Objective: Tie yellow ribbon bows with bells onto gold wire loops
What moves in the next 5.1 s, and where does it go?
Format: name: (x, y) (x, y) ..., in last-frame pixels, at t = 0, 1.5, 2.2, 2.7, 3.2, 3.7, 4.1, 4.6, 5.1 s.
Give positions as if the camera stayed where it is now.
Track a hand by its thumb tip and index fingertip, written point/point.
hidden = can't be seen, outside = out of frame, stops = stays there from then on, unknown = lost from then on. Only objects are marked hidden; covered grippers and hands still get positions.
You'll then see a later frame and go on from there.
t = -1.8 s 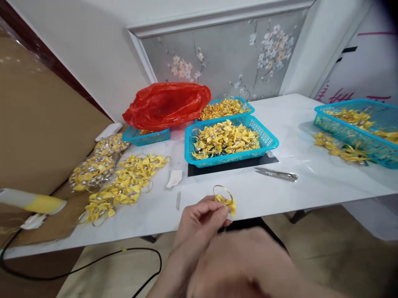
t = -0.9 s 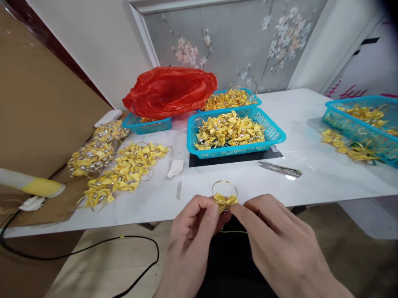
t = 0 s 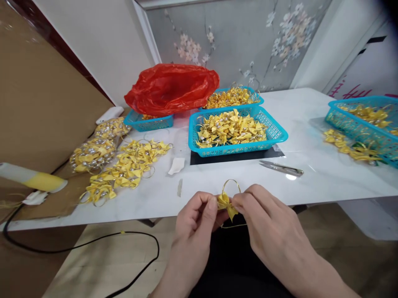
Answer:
yellow ribbon bow with bell and gold loop: (228, 204) (229, 223) (231, 213) (230, 202) (230, 192) (233, 196) (221, 195) (231, 200) (237, 212)
left hand: (215, 197)/(221, 213) (229, 206)/(230, 220) (219, 199)/(223, 218) (227, 206)/(230, 218) (229, 209)/(233, 220) (225, 201)/(226, 215) (218, 192)/(214, 207) (217, 193)/(212, 207) (244, 212)/(239, 208)
right hand: (246, 203)/(234, 209) (233, 204)/(229, 216) (246, 186)/(245, 193) (234, 198)/(233, 204) (235, 190)/(236, 202) (239, 196)/(239, 205) (245, 194)/(241, 192) (251, 178)/(247, 178) (259, 184)/(251, 184)

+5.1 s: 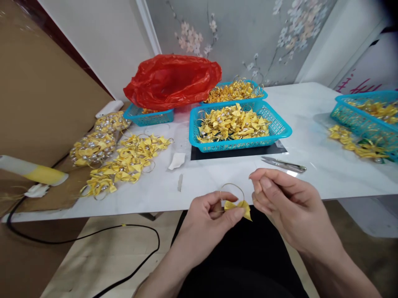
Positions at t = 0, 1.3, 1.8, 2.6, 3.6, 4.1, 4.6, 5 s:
yellow ribbon bow with bell and gold loop: (237, 207) (226, 178) (229, 167) (228, 171) (229, 174) (230, 175) (229, 173) (231, 178)
metal thread snips: (284, 165) (284, 165) (275, 159) (258, 204) (253, 183) (248, 188) (267, 176) (261, 171)
left hand: (244, 207)/(239, 203) (227, 179)/(220, 166) (229, 171)/(230, 163) (226, 177)/(241, 161) (235, 179)/(241, 165) (238, 181)/(246, 166) (231, 177)/(239, 166) (227, 182)/(234, 163)

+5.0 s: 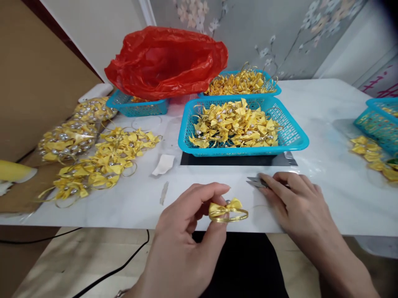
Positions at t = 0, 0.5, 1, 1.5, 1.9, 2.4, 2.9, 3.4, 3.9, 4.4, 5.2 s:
yellow ribbon bow with bell and gold loop: (226, 210) (227, 212) (222, 215) (225, 215) (189, 209) (184, 225) (149, 238) (117, 191) (114, 162) hidden hidden
metal thread snips: (262, 183) (269, 192) stops
left hand: (220, 212)/(231, 191) (217, 216)/(233, 193) (217, 215)/(229, 197) (188, 219)/(217, 196) (192, 216)/(198, 211) (176, 234)/(177, 200) (132, 227)/(150, 236) (90, 206)/(119, 195) unknown
right hand: (264, 188)/(260, 175) (257, 221)/(247, 213) (255, 237)/(244, 252) (248, 186)/(249, 195) (215, 204)/(208, 202) (189, 213)/(194, 227) (148, 216)/(162, 233) (121, 182)/(126, 193) (119, 171)/(118, 172) (255, 196)/(246, 199) (243, 200)/(245, 203)

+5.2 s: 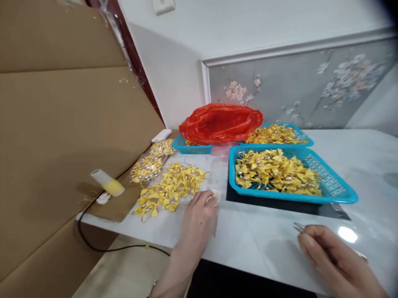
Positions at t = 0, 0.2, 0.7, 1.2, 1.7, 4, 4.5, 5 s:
sewing needle with yellow thread: hidden hidden (291, 240) (298, 227) (299, 252) hidden hidden hidden
left hand: (211, 206)/(219, 205) (208, 197)/(215, 204) (230, 209)/(228, 191) (255, 227)/(253, 236) (259, 230)/(266, 236) (253, 231)/(235, 230) (271, 244)/(250, 237) (267, 182)/(273, 179)
right hand: (302, 239)/(303, 244) (301, 231)/(299, 246) (287, 228)/(288, 241) (297, 221)/(294, 228) (296, 242)/(290, 253) unknown

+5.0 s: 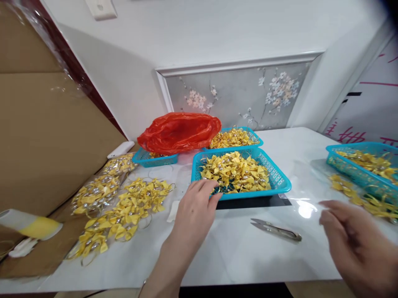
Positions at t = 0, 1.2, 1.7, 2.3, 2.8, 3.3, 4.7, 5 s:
yellow ribbon bow with bell and gold loop: hidden (237, 243) (249, 294) outside outside outside outside outside
left hand: (221, 194)/(226, 190) (217, 206)/(224, 199) (229, 252)/(231, 235) outside outside outside outside outside

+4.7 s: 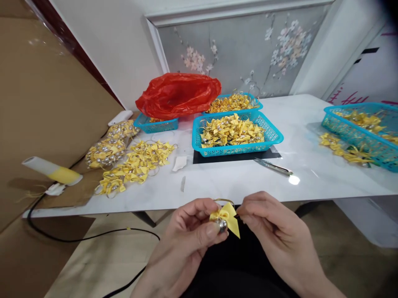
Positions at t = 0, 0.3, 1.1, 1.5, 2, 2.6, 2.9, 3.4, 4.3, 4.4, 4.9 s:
yellow ribbon bow with bell and gold loop: (225, 219) (203, 206) (198, 203) (207, 206) (221, 220) (226, 227) (227, 229) (228, 231) (226, 216) (226, 217) (226, 220)
left hand: (223, 224)/(216, 207) (201, 219)/(200, 198) (203, 216)/(193, 202) (204, 217)/(200, 202) (220, 231)/(218, 218) (226, 235)/(222, 224) (229, 237)/(225, 224) (237, 246)/(231, 225) (220, 209)/(226, 218) (220, 208)/(225, 221) (219, 210)/(225, 227)
right hand: (244, 212)/(238, 223) (231, 215)/(215, 213) (217, 210)/(205, 211) (229, 210)/(215, 221) (239, 214)/(226, 221) (240, 220)/(230, 231) (236, 222)/(225, 228) (233, 226)/(237, 240) (230, 223)/(224, 233) stops

